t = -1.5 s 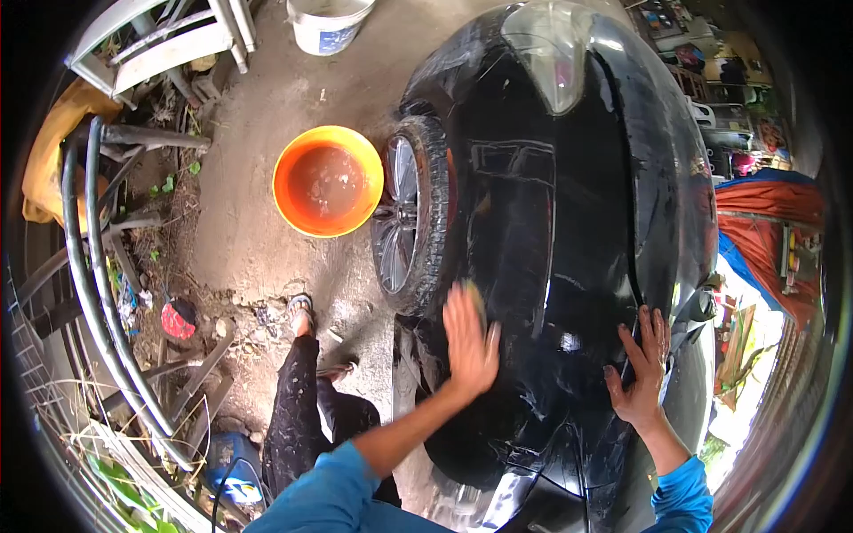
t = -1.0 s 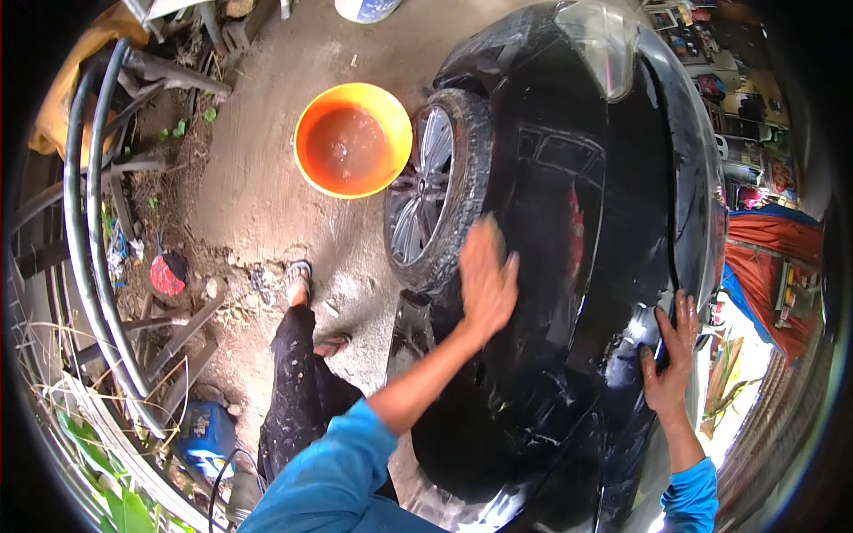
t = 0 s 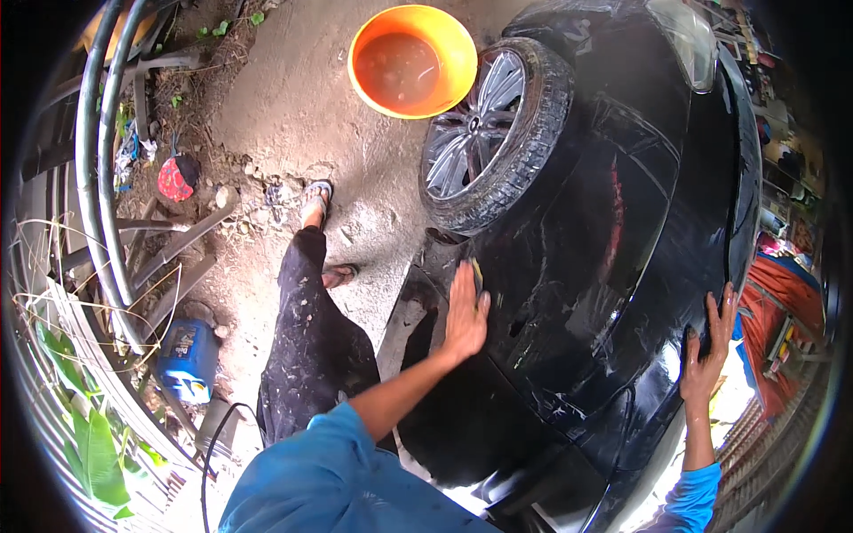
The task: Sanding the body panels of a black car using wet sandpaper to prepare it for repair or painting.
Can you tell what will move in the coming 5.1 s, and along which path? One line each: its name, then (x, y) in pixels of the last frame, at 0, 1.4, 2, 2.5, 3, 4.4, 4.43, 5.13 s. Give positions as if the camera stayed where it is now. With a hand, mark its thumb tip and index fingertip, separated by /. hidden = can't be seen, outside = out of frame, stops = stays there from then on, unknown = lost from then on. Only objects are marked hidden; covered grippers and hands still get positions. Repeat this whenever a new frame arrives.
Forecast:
yellow sanding sponge wrapped in dark sandpaper: (471, 277) (496, 311) (585, 222) (548, 345) (563, 343) (542, 403) (541, 401) (533, 387)
left hand: (487, 294)/(466, 264) (496, 346)/(507, 299) (584, 264)/(597, 206) (541, 385)/(562, 334) (554, 385)/(580, 333) (543, 381)/(582, 371) (541, 380)/(576, 374) (516, 397)/(546, 398)
right hand: (695, 326)/(713, 293) (691, 327)/(706, 293) (685, 320)/(700, 280) (691, 324)/(706, 289) (690, 329)/(707, 294) (676, 311)/(696, 284) (675, 310)/(696, 282) (679, 304)/(701, 276)

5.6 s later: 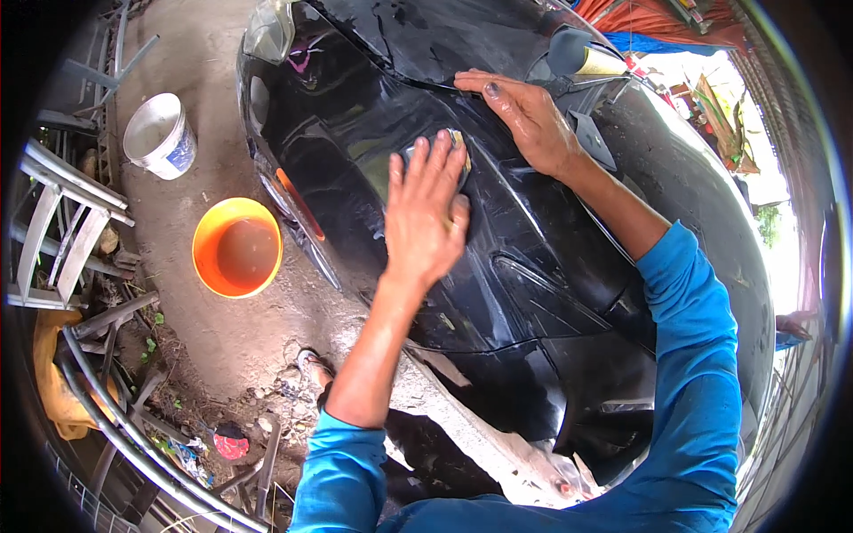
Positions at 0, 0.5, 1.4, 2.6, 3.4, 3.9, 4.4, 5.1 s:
yellow sanding sponge wrapped in dark sandpaper: (437, 160) (493, 223) (419, 128) (321, 44) (309, 46) (302, 46) (308, 102) (317, 88)
left hand: (462, 214)/(468, 158) (493, 234)/(498, 174) (448, 160)/(429, 104) (342, 44)/(324, 26) (326, 49)/(313, 27) (327, 58)/(307, 36) (340, 99)/(315, 73) (345, 103)/(320, 75)
right hand: (484, 90)/(467, 82) (499, 91)/(477, 85) (487, 100)/(468, 87) (490, 138)/(472, 109) (487, 178)/(486, 155) (482, 178)/(478, 153) (495, 183)/(488, 161) (501, 183)/(491, 160)

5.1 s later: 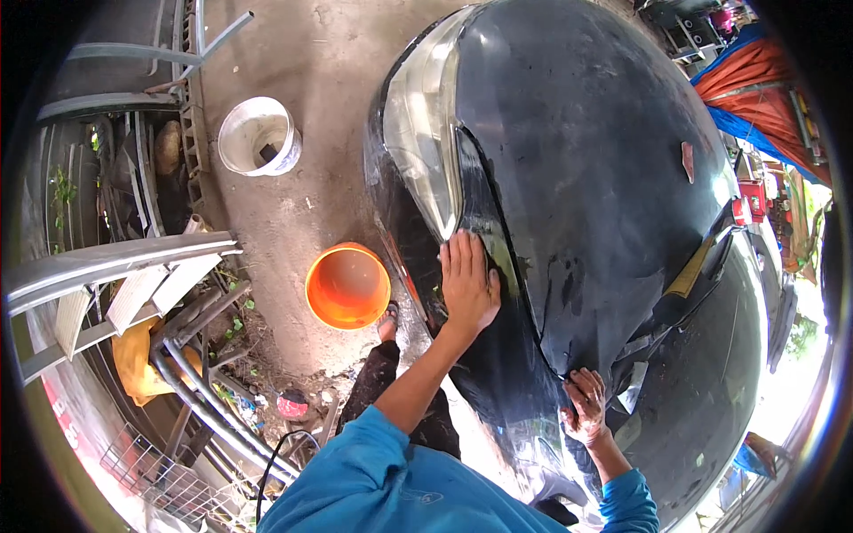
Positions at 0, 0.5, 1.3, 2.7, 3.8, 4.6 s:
yellow sanding sponge wrapped in dark sandpaper: (467, 256) (452, 282) (478, 252) (473, 442) (560, 417) (558, 413)
left hand: (489, 283)/(472, 246) (473, 294)/(461, 256) (502, 284)/(491, 242) (472, 444)/(484, 432) (340, 299)/(361, 278) unknown
right hand: (561, 409)/(566, 385) (562, 409)/(567, 385) (561, 409)/(566, 385) (477, 441)/(472, 418) (537, 402)/(579, 405) (543, 398)/(578, 400)

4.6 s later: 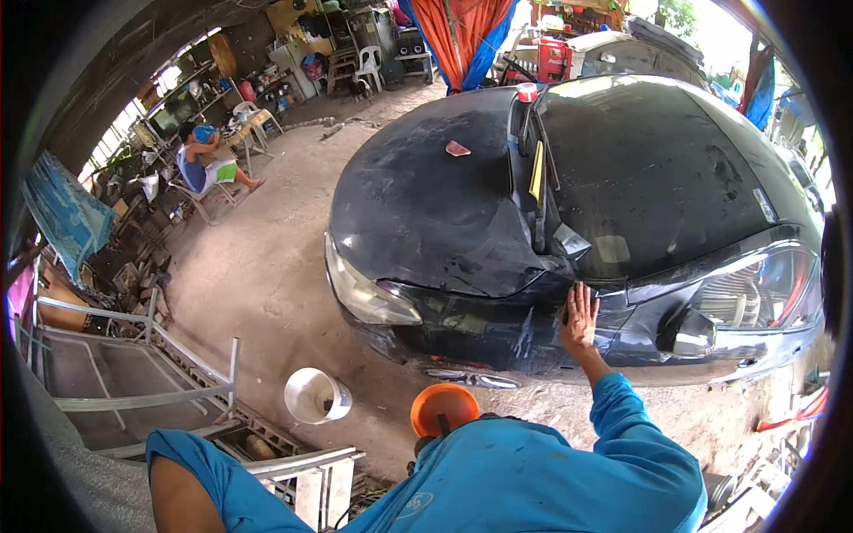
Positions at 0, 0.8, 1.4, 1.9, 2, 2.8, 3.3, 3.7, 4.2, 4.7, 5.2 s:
yellow sanding sponge wrapped in dark sandpaper: (578, 304) (574, 308) (561, 306) (592, 302) (610, 314) (588, 313) (595, 295) (597, 305) (625, 297) (660, 282) (622, 293)
left hand: (242, 430)/(238, 416) (174, 456)/(164, 438) (269, 362)/(267, 346) (382, 374)/(382, 364) (385, 368)/(384, 358) (477, 284)/(484, 266) (493, 279)/(497, 257) stops
right hand: (561, 312)/(573, 285) (558, 314)/(569, 289) (546, 316)/(557, 291) (574, 308)/(600, 295) (583, 303)/(611, 298) (568, 306)/(598, 295) (570, 301)/(598, 284) (569, 302)/(601, 290) (604, 288)/(636, 287) (636, 275)/(665, 275) (613, 295)/(630, 277)

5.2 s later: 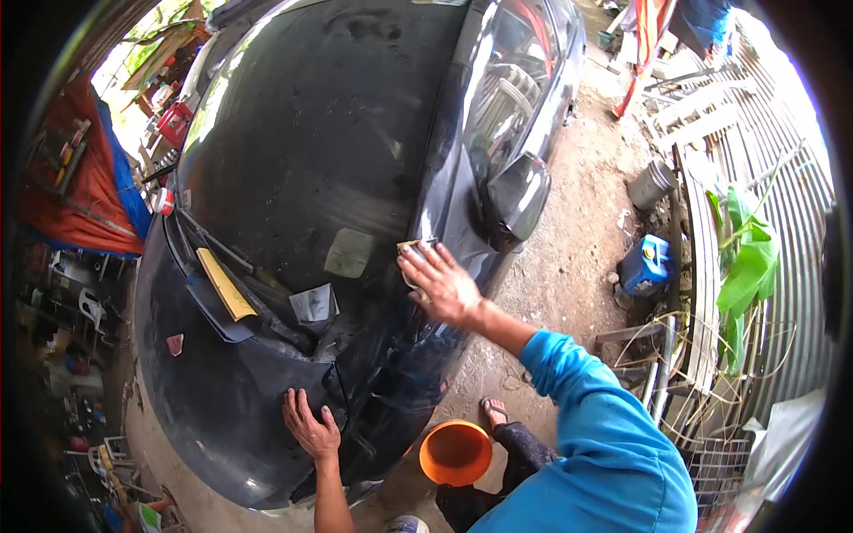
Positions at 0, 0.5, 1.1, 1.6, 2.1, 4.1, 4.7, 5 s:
yellow sanding sponge wrapped in dark sandpaper: (421, 261) (450, 174) (427, 252) (429, 182) (469, 365) hidden (421, 203) (419, 210)
left hand: (324, 404)/(302, 389) (330, 401)/(306, 388) (333, 399)/(309, 386) (332, 402)/(309, 389) (321, 399)/(301, 388) (407, 378)/(397, 359) (442, 228)/(429, 190) (447, 230)/(435, 194)
right hand: (417, 273)/(408, 239) (436, 207)/(435, 170) (411, 271)/(411, 228) (410, 214)/(415, 174) (470, 359)/(468, 352) (383, 337)/(393, 366) (434, 71)/(432, 46) (451, 78)/(451, 49)

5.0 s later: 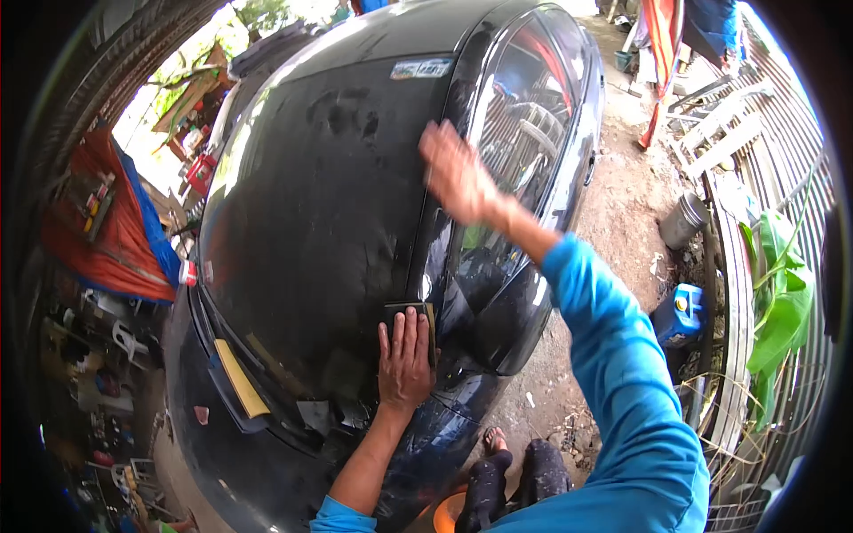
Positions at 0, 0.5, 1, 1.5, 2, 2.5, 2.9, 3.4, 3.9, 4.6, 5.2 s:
yellow sanding sponge wrapped in dark sandpaper: (409, 332) (440, 178) (431, 153) (440, 184) (440, 229) (439, 219) (447, 189) (435, 241) (441, 232) (441, 215) (415, 343)
left hand: (439, 349)/(424, 316) (465, 209)/(457, 167) (454, 184)/(438, 144) (457, 209)/(447, 167) (457, 234)/(455, 194) (452, 225)/(454, 184) (458, 191)/(457, 153) (452, 239)/(444, 200) (451, 245)/(444, 204) (461, 241)/(455, 201) (440, 342)/(430, 307)
right hand: (437, 177)/(433, 140) (491, 303)/(490, 295) (484, 305)/(485, 297) (490, 305)/(489, 296) (494, 305)/(493, 295) (496, 303)/(496, 295) (496, 305)/(495, 297) (496, 307)/(495, 299) (497, 304)/(496, 296) stops

